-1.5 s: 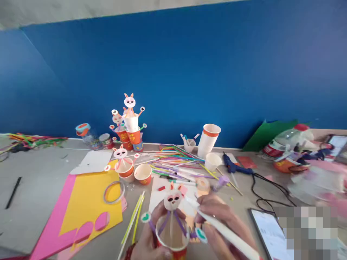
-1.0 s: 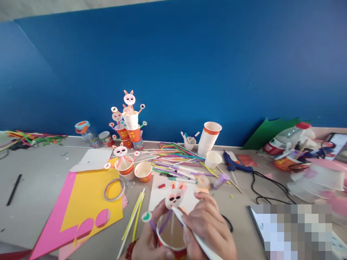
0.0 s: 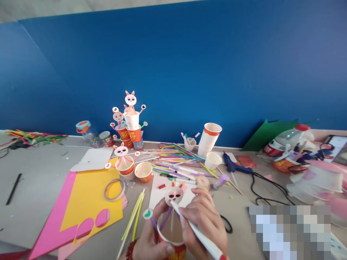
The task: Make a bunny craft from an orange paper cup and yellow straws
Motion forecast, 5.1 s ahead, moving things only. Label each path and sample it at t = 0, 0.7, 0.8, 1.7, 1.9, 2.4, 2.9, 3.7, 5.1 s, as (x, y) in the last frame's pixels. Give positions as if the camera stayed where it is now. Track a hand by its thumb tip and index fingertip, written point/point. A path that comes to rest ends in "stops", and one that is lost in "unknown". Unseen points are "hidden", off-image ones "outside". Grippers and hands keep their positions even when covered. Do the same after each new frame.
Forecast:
orange cup bunny with purple straw arms: (173, 230) (172, 228) (172, 228) (172, 228) (172, 228) (173, 229) (171, 227) (165, 210) (155, 188)
white marker with red end: (198, 233) (199, 232) (199, 232) (198, 231) (198, 231) (205, 232) (198, 224) (190, 215) (196, 207)
left hand: (167, 252)/(166, 200) (168, 247)/(165, 201) (167, 246)/(165, 200) (167, 249)/(165, 201) (168, 248)/(167, 201) (167, 249)/(166, 201) (163, 241)/(166, 196) (163, 224)/(159, 182) (151, 190)/(146, 170)
right hand: (186, 212)/(179, 215) (187, 213)/(181, 217) (188, 212)/(182, 218) (187, 213)/(180, 217) (188, 213)/(180, 215) (193, 214)/(186, 215) unknown

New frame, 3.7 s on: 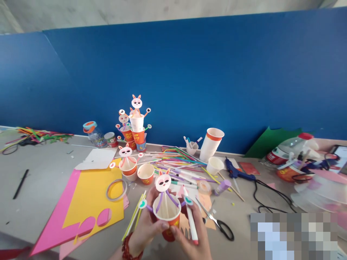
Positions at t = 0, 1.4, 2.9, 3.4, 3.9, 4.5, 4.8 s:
orange cup bunny with purple straw arms: (166, 212) (158, 189) (169, 163) (160, 139) (155, 140) (158, 138) (158, 139)
white marker with red end: (191, 217) (198, 210) (215, 227) (219, 230) (215, 223) (210, 220) (207, 218)
left hand: (164, 224)/(161, 183) (153, 190)/(149, 171) (162, 170)/(167, 168) (164, 141)/(162, 137) (162, 139)/(160, 135) (164, 140)/(162, 137) (163, 143)/(161, 139)
right hand: (175, 223)/(185, 199) (187, 205)/(189, 191) (195, 227)/(193, 218) (203, 219)/(201, 213) (204, 219)/(199, 211) (200, 218)/(195, 208) (198, 216)/(193, 207)

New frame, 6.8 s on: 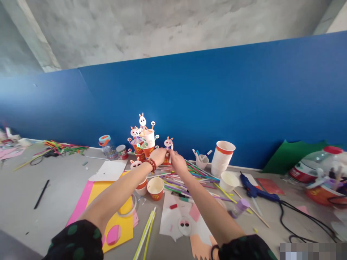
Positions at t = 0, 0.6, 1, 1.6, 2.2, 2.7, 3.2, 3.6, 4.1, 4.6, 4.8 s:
white marker with red end: (172, 156) (172, 154) (170, 154) (169, 153) (164, 154) (159, 149) (158, 150) (157, 152) (157, 155) (165, 160) (174, 164)
left hand: (168, 157)/(168, 152) (145, 147)/(143, 152) (146, 147)/(145, 150) (145, 146)/(145, 148) (143, 144)/(142, 146) (143, 153)/(143, 151) (148, 151)/(147, 147) (149, 149)/(150, 146) (149, 149)/(150, 145) (146, 151)/(144, 146) (135, 151)/(134, 147)
right hand: (170, 160)/(168, 152) (173, 160)/(168, 152) (173, 160)/(165, 153) (171, 159)/(163, 153) (160, 156)/(159, 149) (153, 154)/(155, 146) (156, 157)/(153, 146) (157, 160)/(153, 149) (157, 163)/(153, 152) (165, 169)/(160, 157) (170, 167)/(167, 159)

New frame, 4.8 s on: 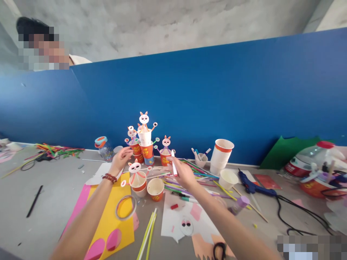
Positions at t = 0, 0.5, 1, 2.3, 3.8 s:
white marker with red end: (174, 164) (235, 233) (236, 250) (239, 249) (204, 186)
small red marker cap: (174, 207) (174, 207) (184, 215) (208, 235) hidden
left hand: (133, 152)/(132, 147) (155, 219)/(162, 212) (183, 215)/(183, 214) (209, 236)/(208, 245) (188, 234)/(188, 221)
right hand: (170, 167)/(166, 159) (226, 222)/(220, 222) (231, 235)/(227, 244) (230, 236)/(221, 243) (201, 187)/(199, 185)

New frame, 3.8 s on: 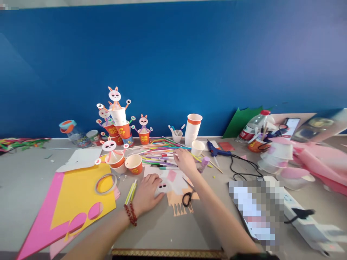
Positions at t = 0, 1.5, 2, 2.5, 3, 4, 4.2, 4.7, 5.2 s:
white marker with red end: (179, 156) hidden (173, 186) stops
left hand: (164, 193)/(164, 184) (145, 194)/(139, 202) (156, 195)/(162, 194) stops

